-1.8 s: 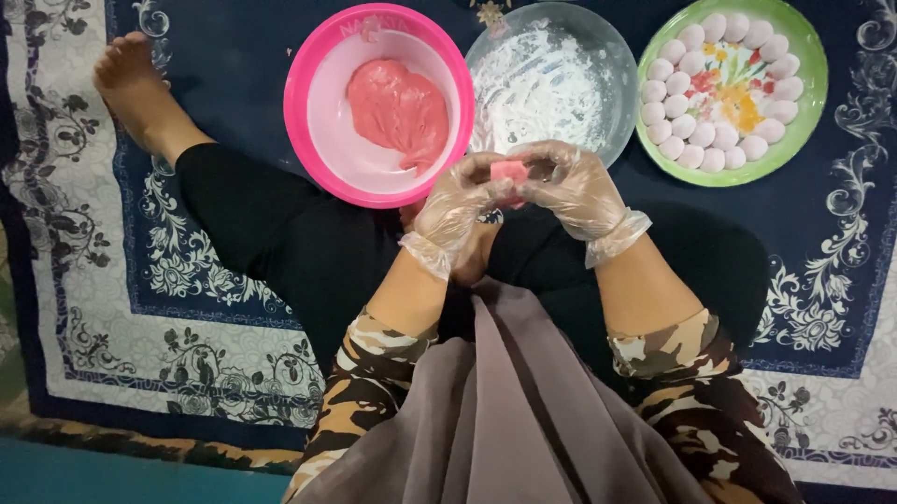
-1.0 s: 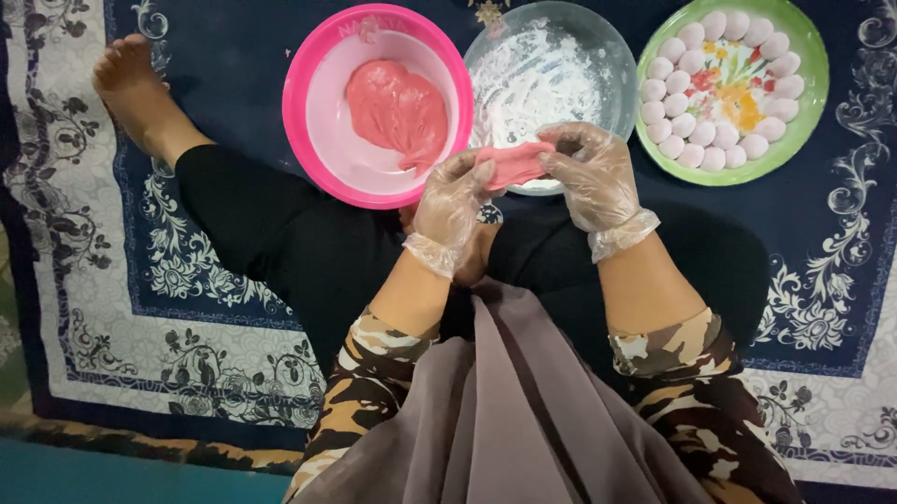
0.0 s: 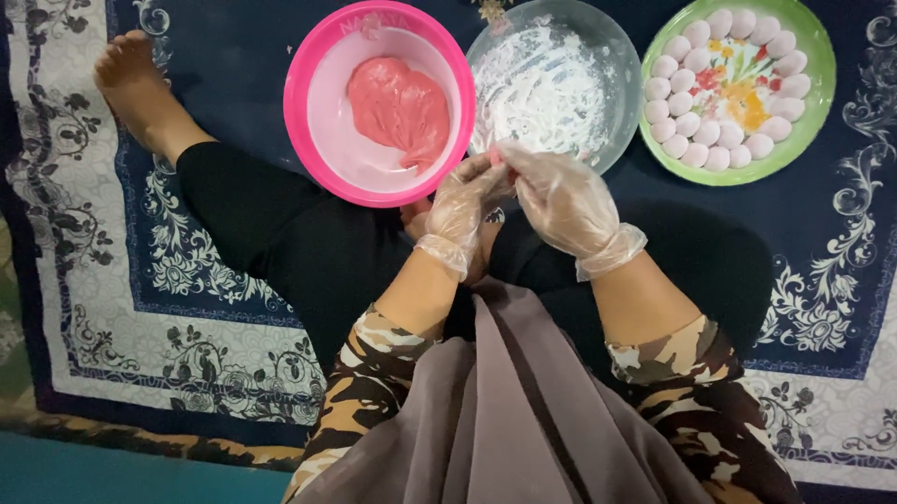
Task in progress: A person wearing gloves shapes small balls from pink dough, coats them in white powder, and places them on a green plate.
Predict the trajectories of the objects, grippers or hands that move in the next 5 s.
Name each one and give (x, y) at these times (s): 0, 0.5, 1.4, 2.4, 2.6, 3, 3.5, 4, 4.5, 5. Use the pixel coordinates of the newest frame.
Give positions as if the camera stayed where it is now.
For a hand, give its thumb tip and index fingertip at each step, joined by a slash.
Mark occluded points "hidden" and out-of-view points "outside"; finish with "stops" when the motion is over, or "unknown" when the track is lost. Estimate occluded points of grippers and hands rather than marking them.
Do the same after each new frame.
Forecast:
small piece of pink dough: (502, 164) (514, 153) (522, 163) (502, 147) (525, 152) (516, 173) (514, 174) (517, 167) (520, 155) (534, 147)
left hand: (505, 166)/(500, 153) (505, 173)/(497, 135) (495, 166)/(491, 161) (495, 165)/(494, 152) (518, 174)/(503, 139) (516, 182)/(510, 155) (509, 172)/(504, 158) (510, 172)/(506, 160) (495, 162)/(487, 152) (501, 165)/(492, 148)
right hand: (525, 179)/(507, 149) (521, 161)/(527, 143) (547, 144)/(543, 146) (529, 157)/(532, 131) (509, 165)/(519, 139) (510, 184)/(515, 149) (517, 178)/(521, 156) (517, 169)/(528, 144) (550, 140)/(545, 131) (572, 125)/(581, 119)

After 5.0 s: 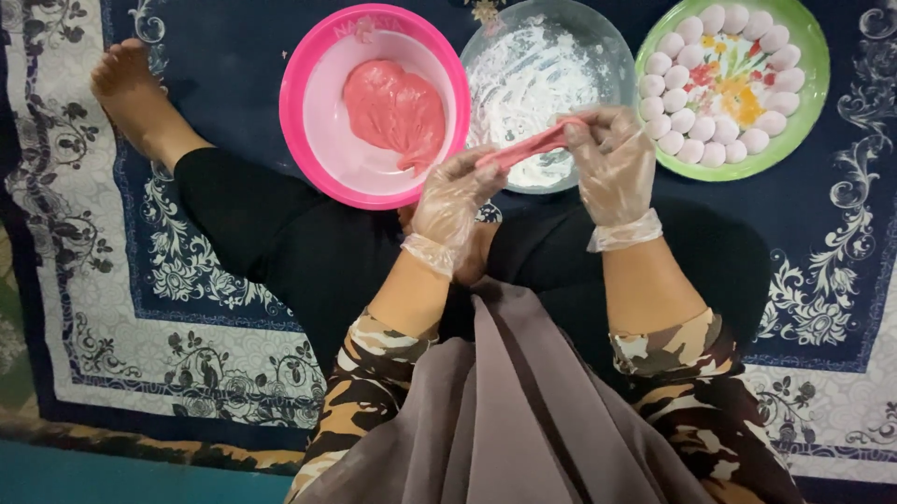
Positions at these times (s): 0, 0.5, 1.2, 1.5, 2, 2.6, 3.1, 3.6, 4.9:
small piece of pink dough: (530, 146) (491, 148) (511, 178) (511, 172) (512, 155) (502, 156) (517, 154) (506, 161) (517, 180)
left hand: (497, 164)/(488, 147) (484, 162)/(481, 146) (509, 183)/(501, 153) (505, 169)/(497, 157) (487, 161)/(480, 151) (506, 173)/(492, 155) (517, 170)/(501, 137) (511, 159)/(510, 152) (503, 182)/(497, 165)
right hand: (567, 123)/(577, 117) (526, 155)/(525, 151) (510, 179)/(513, 154) (519, 165)/(524, 149) (540, 147)/(548, 126) (508, 170)/(504, 163) (505, 167)/(517, 135) (501, 171)/(511, 151) (503, 197)/(508, 158)

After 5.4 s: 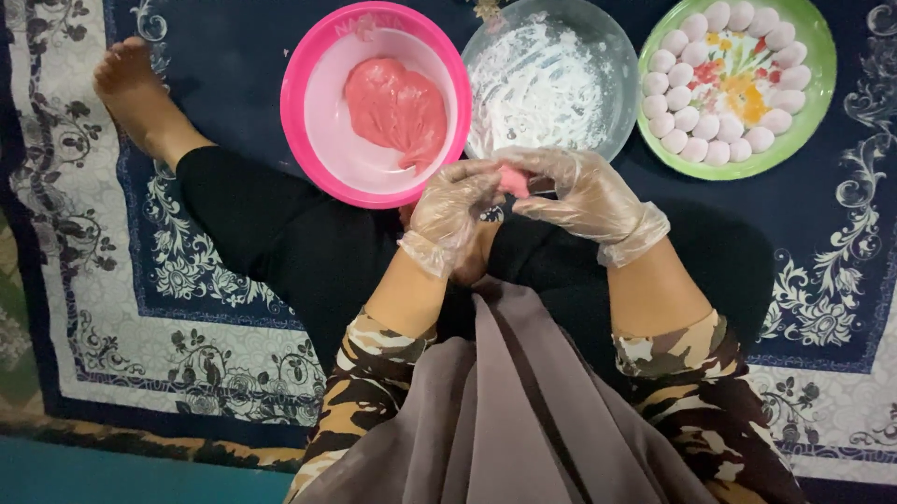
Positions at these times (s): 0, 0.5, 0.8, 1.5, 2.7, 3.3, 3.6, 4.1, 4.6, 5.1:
small piece of pink dough: (512, 181) (519, 178) (518, 183) (524, 186) (523, 185) (514, 197) (521, 180) (538, 171) (492, 203) (502, 184)
left hand: (498, 178)/(494, 167) (523, 182)/(509, 164) (505, 182)/(496, 168) (515, 188)/(508, 175) (511, 189)/(510, 184) (497, 187)/(493, 188) (509, 189)/(509, 178) (465, 147)/(490, 134) (461, 158)/(500, 122) (452, 156)/(492, 147)
right hand: (510, 209)/(507, 157) (505, 191)/(508, 158) (507, 197)/(510, 155) (501, 219)/(509, 161) (503, 220)/(511, 163) (506, 221)/(495, 170) (505, 213)/(508, 153) (509, 175)/(503, 150) (480, 181)/(502, 117) (470, 189)/(483, 118)

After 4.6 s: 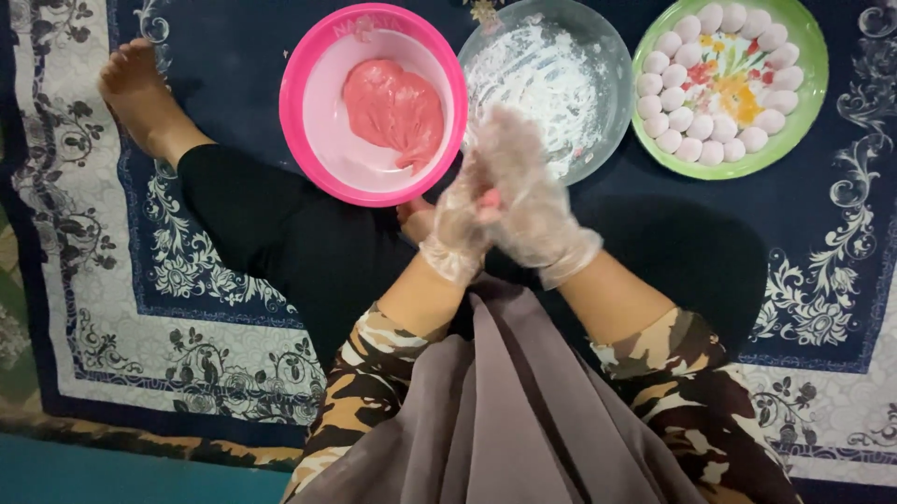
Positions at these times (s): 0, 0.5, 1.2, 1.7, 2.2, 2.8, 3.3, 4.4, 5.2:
small piece of pink dough: (491, 200) (501, 182) (473, 191) (451, 198) hidden hidden hidden hidden hidden
left hand: (460, 156)/(498, 120) (451, 155)/(491, 146) (428, 191)/(424, 132) (389, 145)/(435, 111) (520, 173)/(509, 131) (395, 149)/(449, 113) (453, 154)/(485, 143) (478, 181)/(493, 152) (441, 199)/(451, 138)
right hand: (479, 179)/(500, 114) (469, 187)/(482, 116) (430, 186)/(432, 111) (420, 227)/(432, 127) (441, 217)/(427, 143) (424, 263)/(420, 170) (453, 234)/(447, 142) (459, 240)/(449, 140) (490, 171)/(518, 135)

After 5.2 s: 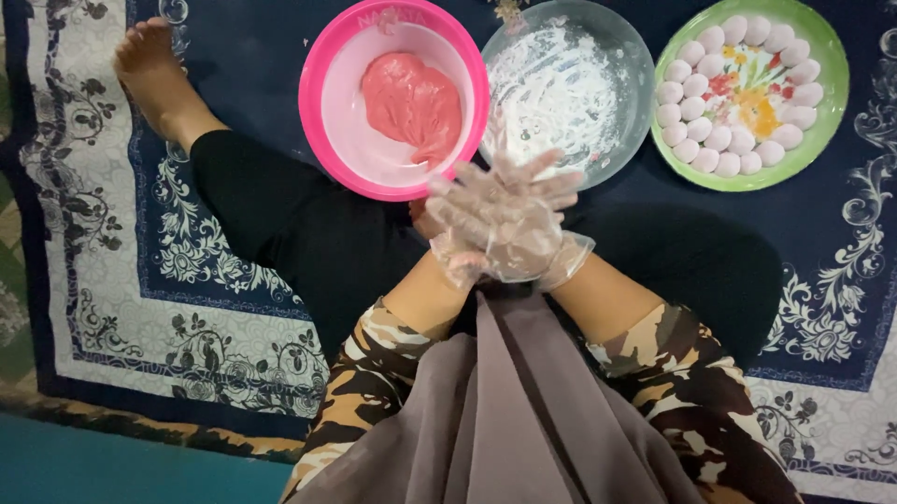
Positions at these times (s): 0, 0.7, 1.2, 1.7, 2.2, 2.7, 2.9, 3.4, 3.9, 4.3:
small piece of pink dough: hidden hidden (502, 186) (491, 160) (519, 134) hidden hidden hidden hidden (516, 124)
left hand: (457, 192)/(471, 131) (409, 133)/(455, 95) (489, 183)/(503, 134) (442, 149)/(466, 139) (398, 177)/(419, 156) (394, 172)/(421, 150) (391, 180)/(416, 162) (418, 193)/(446, 178) (463, 195)/(479, 206) (454, 190)/(473, 205)
right hand: (508, 167)/(542, 132) (431, 262)/(443, 157) (470, 209)/(474, 138) (484, 166)/(486, 136) (524, 132)/(522, 118) (527, 124)/(505, 115) (517, 145)/(507, 142) (536, 152)/(533, 145) (528, 166)/(520, 161) (513, 126)/(509, 117)

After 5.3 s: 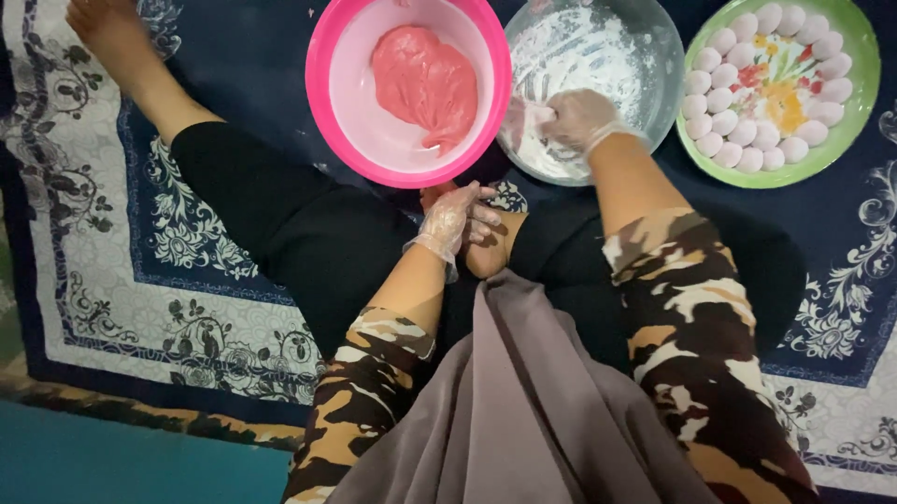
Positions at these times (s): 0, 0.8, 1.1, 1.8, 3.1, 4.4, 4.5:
small piece of pink dough: (544, 115) (545, 125) (545, 129) (567, 109) hidden (585, 86) (584, 85)
right hand: (546, 124)/(556, 122) (565, 110)/(567, 96) (568, 109)/(564, 108) (577, 106)/(577, 105) (558, 117)/(561, 125) (594, 65)/(581, 69) (591, 72)/(582, 73)

